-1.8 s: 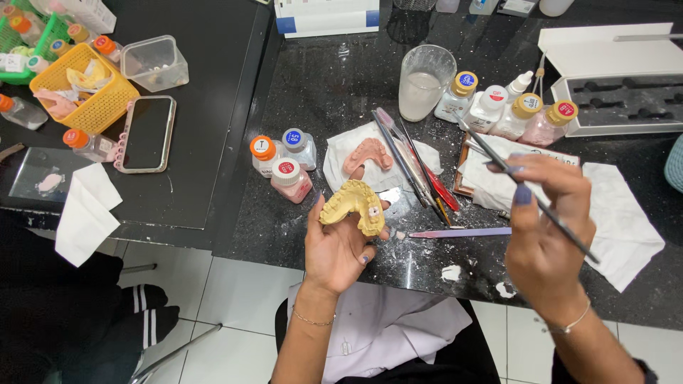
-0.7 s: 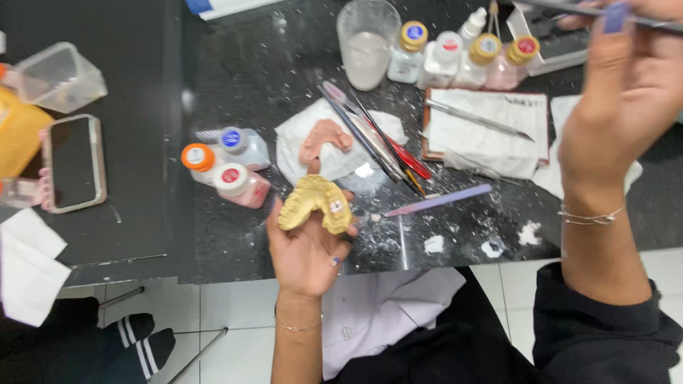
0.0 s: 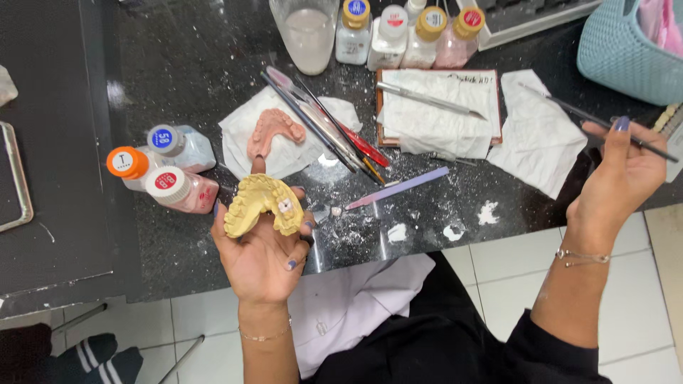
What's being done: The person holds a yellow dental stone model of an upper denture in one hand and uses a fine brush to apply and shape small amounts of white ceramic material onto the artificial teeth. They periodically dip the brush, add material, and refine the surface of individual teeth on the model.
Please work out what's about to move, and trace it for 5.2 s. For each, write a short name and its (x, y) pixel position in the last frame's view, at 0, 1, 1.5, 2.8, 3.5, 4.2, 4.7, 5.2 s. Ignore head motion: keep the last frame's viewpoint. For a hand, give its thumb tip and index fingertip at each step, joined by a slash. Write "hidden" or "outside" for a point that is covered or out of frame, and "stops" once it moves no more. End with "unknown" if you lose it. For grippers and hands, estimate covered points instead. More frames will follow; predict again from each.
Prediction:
yellow dental stone model: (263, 201) (271, 184) (274, 169) (297, 221) (267, 192) (268, 179) (272, 177) (268, 174)
fine black-handled brush: (603, 124) (641, 117) hidden (421, 206) (402, 208) (395, 209) (406, 207) (394, 201)
left hand: (216, 205)/(258, 158) (225, 191)/(266, 147) (230, 182)/(273, 139) (253, 172)/(318, 202) (247, 226)/(256, 175) (231, 210)/(262, 156) (235, 206)/(262, 150) (230, 198)/(257, 144)
right hand: (619, 128)/(622, 128) (655, 159)/(651, 153) unknown

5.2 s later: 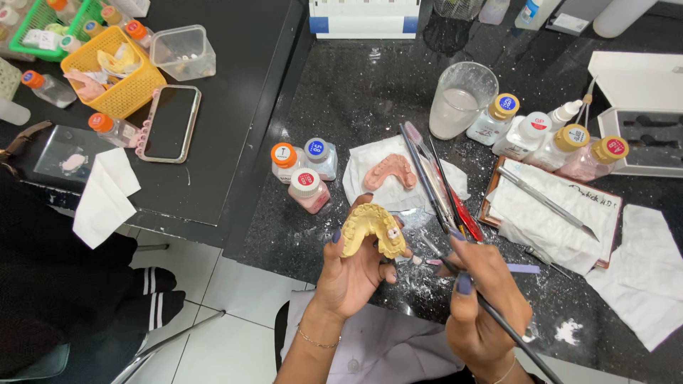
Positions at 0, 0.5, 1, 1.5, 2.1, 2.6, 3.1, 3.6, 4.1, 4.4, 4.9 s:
fine black-handled brush: (491, 309) (570, 279) (555, 284) (546, 301) (578, 313) (554, 305) (541, 300) (547, 308) (492, 302) stops
right hand: (478, 293)/(478, 254) (551, 248)/(586, 208) (530, 251)/(560, 210) (552, 296)/(630, 284) (585, 302)/(658, 291) (549, 289)/(628, 278) (535, 280)/(567, 253) (534, 285)/(572, 257) (484, 291)/(485, 265) (476, 273)/(472, 249) (461, 255)/(452, 242)

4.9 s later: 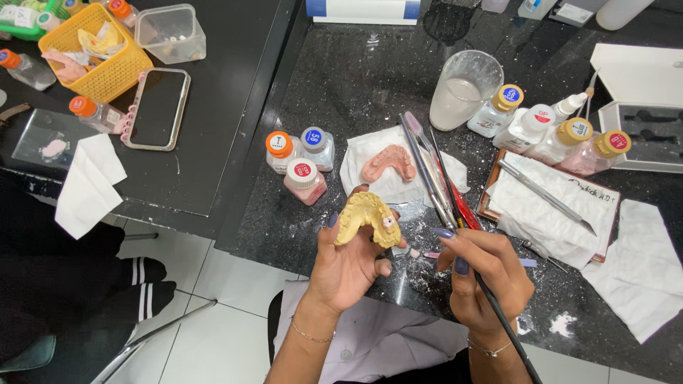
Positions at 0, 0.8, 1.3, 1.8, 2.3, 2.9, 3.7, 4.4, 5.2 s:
yellow dental stone model: (367, 214) (366, 220) (368, 216) (368, 215) (368, 215) (369, 215) (364, 213) (367, 222) (364, 230)
fine black-handled brush: (488, 295) (499, 302) (496, 296) (503, 285) (502, 284) (499, 284) (510, 338) (469, 300) (472, 310)
left hand: (331, 219)/(366, 187) (330, 223)/(364, 191) (334, 218)/(367, 187) (332, 218)/(366, 187) (332, 218)/(366, 186) (334, 215)/(368, 184) (331, 223)/(349, 176) (347, 243)/(356, 188) (365, 259)/(359, 196)
right hand: (460, 251)/(452, 237) (464, 252)/(465, 234) (469, 257)/(485, 235) (480, 260)/(504, 237) (479, 259)/(502, 233) (473, 254)/(491, 227) (468, 314)/(461, 289) (441, 257)/(442, 237) (421, 262)/(430, 256)

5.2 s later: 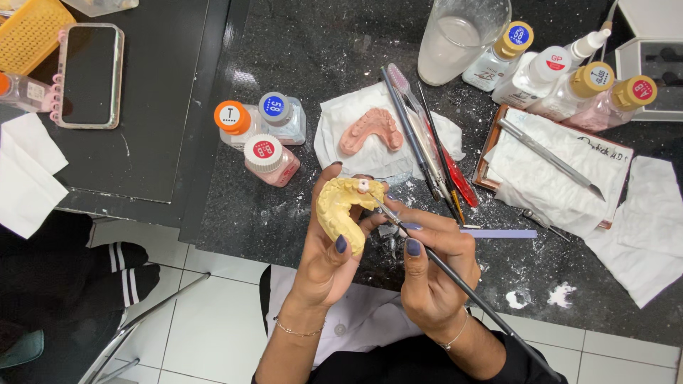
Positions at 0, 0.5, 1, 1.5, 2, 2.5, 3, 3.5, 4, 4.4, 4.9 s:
fine black-handled brush: (467, 290) (462, 288) (460, 289) (459, 291) (453, 279) (455, 287) (457, 289) stops
right hand: (411, 239)/(420, 231) (404, 235)/(414, 230) (403, 235)/(412, 229) (403, 235)/(414, 230) (404, 233)/(412, 226) (400, 233)/(409, 228) stops

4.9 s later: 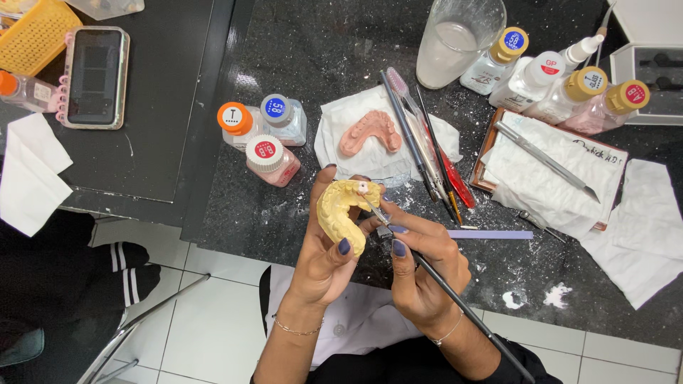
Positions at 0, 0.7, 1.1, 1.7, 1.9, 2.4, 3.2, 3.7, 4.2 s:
yellow dental stone model: (345, 208) (343, 208) (344, 208) (343, 208) (344, 208) (343, 209) (343, 209) (344, 209) (330, 206)
fine black-handled brush: (450, 292) (448, 291) (450, 291) (448, 291) (448, 290) (448, 290) (449, 289) (456, 290) (473, 281)
left hand: (349, 249)/(334, 168) (346, 246)/(334, 166) (346, 248)/(336, 166) (346, 249)/(335, 166) (347, 248)/(336, 165) (346, 248)/(335, 166) (345, 249)/(335, 165) (346, 248)/(334, 161) (290, 228)/(327, 154)
right hand: (395, 238)/(404, 232) (393, 237)/(403, 232) (395, 237)/(404, 231) (395, 237)/(404, 230) (394, 236)/(403, 230) (394, 237)/(403, 231) (401, 239)/(411, 234) (407, 241)/(418, 234) (448, 260)/(463, 243)

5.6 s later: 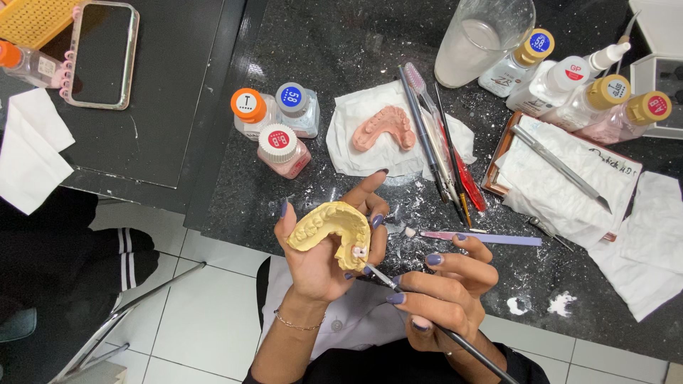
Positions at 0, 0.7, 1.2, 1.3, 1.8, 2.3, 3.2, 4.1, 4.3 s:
yellow dental stone model: (335, 228) (334, 228) (335, 228) (334, 228) (334, 229) (334, 228) (343, 242) stops
fine black-handled brush: (450, 333) (450, 334) (446, 333) (446, 333) (443, 332) (442, 331) (448, 324) (447, 317) (447, 317)
left hand: (274, 202)/(382, 179) (276, 202)/(380, 179) (275, 202)/(381, 181) (276, 203)/(381, 181) (275, 202)/(380, 182) (276, 202)/(377, 181) (323, 265)/(343, 179) (339, 269)/(352, 190) (340, 270)/(352, 191)
right hand: (414, 317)/(403, 297) (410, 319)/(402, 297) (412, 319)/(403, 298) (412, 318)/(401, 297) (409, 315)/(402, 296) (409, 313)/(402, 297) (418, 297)/(410, 282) (409, 288)/(404, 275) (410, 288)/(404, 275)

